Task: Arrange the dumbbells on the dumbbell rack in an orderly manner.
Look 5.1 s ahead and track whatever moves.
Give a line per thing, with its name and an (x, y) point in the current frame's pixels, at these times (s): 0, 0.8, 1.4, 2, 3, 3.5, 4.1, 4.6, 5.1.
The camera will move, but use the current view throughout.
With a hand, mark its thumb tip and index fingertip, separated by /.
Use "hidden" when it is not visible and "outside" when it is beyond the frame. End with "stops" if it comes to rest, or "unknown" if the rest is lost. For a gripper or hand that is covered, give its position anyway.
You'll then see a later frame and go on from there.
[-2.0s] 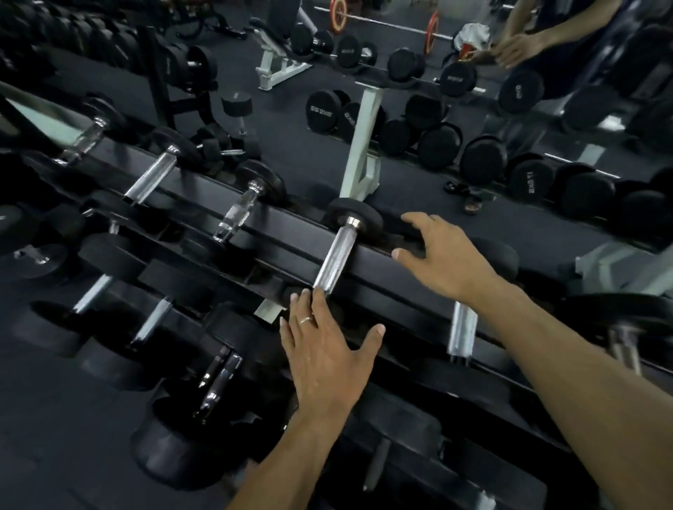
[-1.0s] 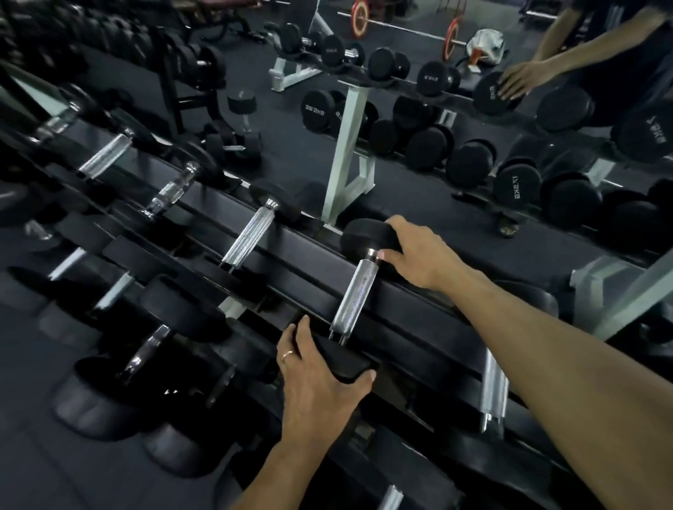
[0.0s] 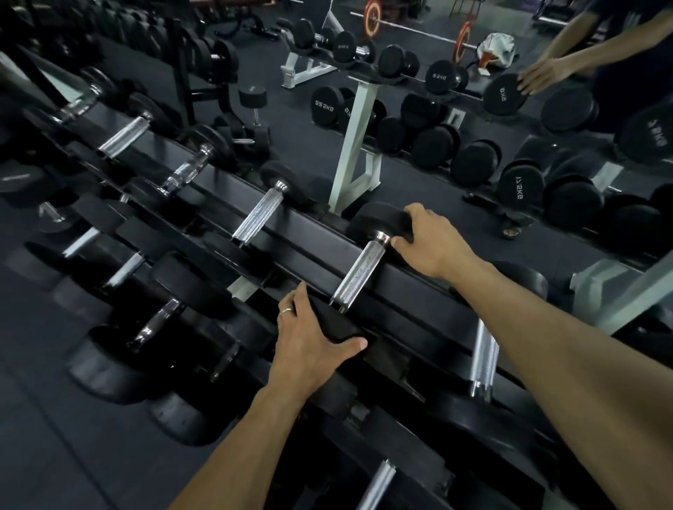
left hand: (366, 341)/(307, 277) (535, 439)/(428, 363) (548, 437)/(436, 369) (535, 435)/(430, 356) outside/(539, 423) outside outside outside/(672, 507) outside
right hand: (394, 239)/(404, 215) (526, 301)/(541, 257) (521, 301)/(522, 273) (525, 303)/(530, 275) (627, 379)/(624, 328) outside outside outside outside

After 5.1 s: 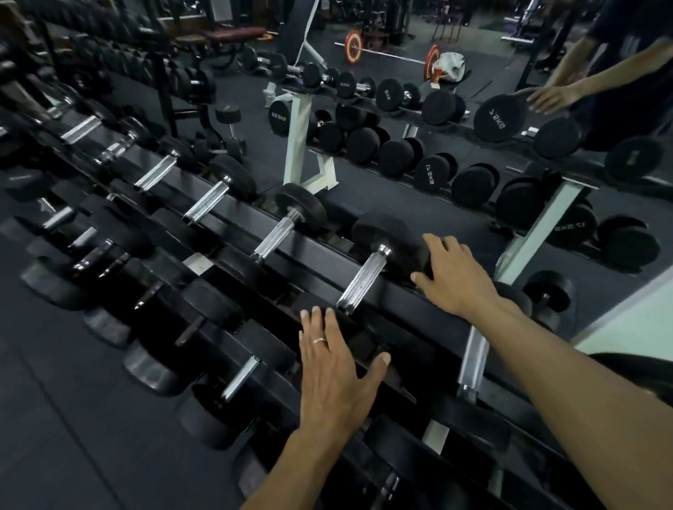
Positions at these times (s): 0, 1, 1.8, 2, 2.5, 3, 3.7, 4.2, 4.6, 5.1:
small black dumbbell with chrome handle: hidden (663, 473) (663, 473) (663, 473) (663, 473) (648, 454) (655, 457) (660, 457) stops
left hand: (386, 348)/(324, 301) (526, 438)/(427, 390) (510, 449)/(446, 382) (513, 447)/(431, 384) outside/(553, 467) outside/(611, 502) outside/(602, 475) outside/(610, 482) outside outside
right hand: (413, 273)/(427, 236) (501, 315)/(498, 282) (516, 325)/(517, 299) (523, 329)/(524, 297) (654, 397)/(646, 350) outside outside outside outside outside

